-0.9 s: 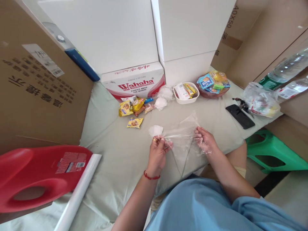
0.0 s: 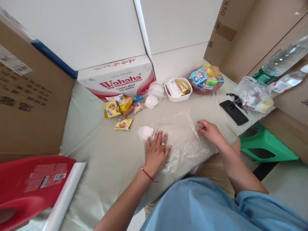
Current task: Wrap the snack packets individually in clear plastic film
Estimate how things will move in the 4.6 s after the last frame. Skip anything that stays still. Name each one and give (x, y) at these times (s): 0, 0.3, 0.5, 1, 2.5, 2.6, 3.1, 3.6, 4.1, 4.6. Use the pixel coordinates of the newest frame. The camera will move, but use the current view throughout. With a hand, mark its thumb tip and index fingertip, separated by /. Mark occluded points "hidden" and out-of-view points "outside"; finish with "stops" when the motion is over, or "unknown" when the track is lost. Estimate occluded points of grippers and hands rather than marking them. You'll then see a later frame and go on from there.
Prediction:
long yellow snack packet: (126, 104) (126, 104) (126, 104) (126, 104) (133, 99) (149, 104) (173, 134) (176, 133) (176, 134) (188, 126)
left hand: (169, 146)/(168, 134) (168, 145)/(167, 134) (168, 145)/(167, 134) (168, 145)/(167, 134) (169, 146)/(167, 134) (169, 145)/(166, 134) (168, 144)/(164, 132) (157, 144)/(158, 134) (166, 152)/(158, 134) unknown
right hand: (198, 130)/(197, 124) (195, 130)/(198, 130) (196, 134)/(197, 134) (195, 132)/(197, 126) (139, 101)/(134, 96) (154, 108)/(151, 102) (181, 135)/(174, 131) (192, 150)/(188, 145) (178, 126)/(174, 123) (192, 129)/(191, 125)

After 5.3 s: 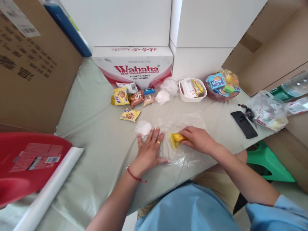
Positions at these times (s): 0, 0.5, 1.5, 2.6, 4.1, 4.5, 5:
clear plastic film sheet: (183, 142) (183, 142) (180, 132) (183, 135) (182, 135) (184, 131) (185, 133)
left hand: (168, 159)/(164, 133) (152, 146)/(157, 133) (163, 138)/(161, 135) (174, 147)/(171, 141) (181, 169)/(186, 163) (175, 141)/(180, 136) (173, 138)/(175, 131)
right hand: (182, 142)/(178, 136) (200, 170)/(195, 153) (197, 139)/(193, 129) (198, 135)/(197, 134) (202, 130)/(202, 131) (203, 129)/(205, 130) (173, 124)/(173, 118)

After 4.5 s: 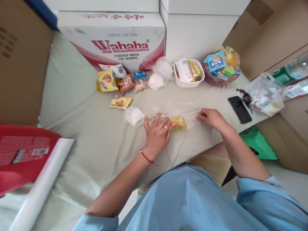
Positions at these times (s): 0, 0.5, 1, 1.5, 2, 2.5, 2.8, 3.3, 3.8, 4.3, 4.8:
clear plastic film sheet: (179, 118) (181, 120) (169, 123) (172, 124) (173, 125) (172, 125) (172, 124) (171, 124) (188, 124) (185, 125) (170, 118)
long yellow snack packet: (176, 124) (177, 124) (169, 124) (172, 124) (174, 125) (172, 125) (172, 124) (172, 124) (175, 120) (178, 122) (170, 118)
left hand: (170, 128)/(175, 123) (168, 125)/(170, 118) (162, 121)/(163, 120) (161, 121)/(159, 118) (168, 124)/(164, 126) (154, 123)/(149, 125) (163, 125)/(157, 111) (156, 115)/(152, 119) (181, 131)/(181, 122) (176, 133)/(182, 124) (176, 134)/(180, 128)
right hand: (199, 115)/(201, 117) (168, 111)/(168, 105) (173, 129)/(171, 130) (179, 130)/(170, 130) (179, 130)/(170, 130) (179, 129)/(170, 131) (179, 129)/(170, 130) (176, 131)/(165, 130) (182, 132)/(176, 120) (193, 129)/(196, 128) (173, 115)/(171, 117)

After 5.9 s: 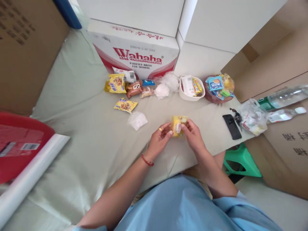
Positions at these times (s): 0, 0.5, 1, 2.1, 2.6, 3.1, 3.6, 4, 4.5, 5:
clear plastic film sheet: (179, 126) (189, 99) (196, 83) stops
long yellow snack packet: (179, 126) (189, 99) (196, 83) stops
clear plastic film sheet: hidden hidden hidden (172, 92) (183, 131) (191, 133) (188, 134) (187, 131) (234, 130) (179, 124)
left hand: (173, 132)/(171, 125) (173, 135)/(175, 132) (173, 137)/(176, 134) (171, 128)/(174, 131) (172, 132)/(168, 132) (169, 127)/(165, 130) (171, 132)/(164, 116) (167, 127)/(158, 111) (165, 124)/(167, 119) (165, 127)/(157, 119)

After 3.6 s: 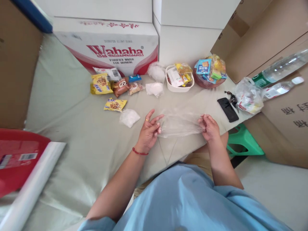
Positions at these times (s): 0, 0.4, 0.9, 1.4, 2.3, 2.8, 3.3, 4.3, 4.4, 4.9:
clear plastic film sheet: (180, 123) (179, 121) (221, 111) (171, 115) (171, 129) stops
brown snack packet: (121, 87) (121, 87) (121, 87) (121, 87) (121, 87) (121, 87) (121, 87) (121, 87) (122, 87) (165, 92)
left hand: (162, 124)/(155, 110) (158, 120)/(148, 106) (154, 117)/(157, 112) (157, 120)/(148, 114) (153, 133)/(159, 127) (162, 134)/(159, 119) (161, 133)/(156, 120) (161, 132)/(153, 119) (160, 133)/(153, 119) (160, 136)/(167, 129)
right hand: (205, 114)/(202, 117) (200, 123)/(201, 125) (222, 100)/(221, 92) (166, 133)/(157, 128) (189, 125)/(185, 125) (194, 124)/(194, 116) (143, 98)/(141, 100) (138, 86)/(134, 85) (131, 85)/(127, 84) (169, 88)/(173, 90)

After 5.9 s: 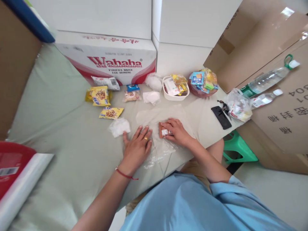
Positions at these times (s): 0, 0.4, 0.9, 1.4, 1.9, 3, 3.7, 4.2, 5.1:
clear plastic film sheet: (161, 136) (161, 136) (165, 129) (166, 129) (166, 129) (164, 127) (171, 126) (175, 133) (168, 132)
brown snack packet: (167, 130) (169, 130) (169, 130) (169, 130) (169, 130) (167, 127) (173, 131) (177, 137) (174, 137)
folded whitish plastic film wad: (119, 127) (119, 127) (119, 127) (119, 127) (119, 127) (119, 127) (119, 127) (119, 127) (141, 89)
left hand: (150, 141)/(153, 131) (148, 160)/(155, 149) (143, 144)/(146, 144) (149, 136)/(151, 137) (148, 136)/(150, 136) (139, 127)/(138, 125) (168, 133)/(172, 128) (171, 143)/(175, 135) (143, 90)/(133, 82)
right hand: (164, 137)/(161, 125) (184, 155)/(180, 146) (188, 131)/(184, 132) (179, 120)/(180, 123) (178, 120)/(180, 123) (177, 119)/(181, 121) (171, 108)/(171, 107) (167, 118)/(167, 118) (172, 120)/(173, 120)

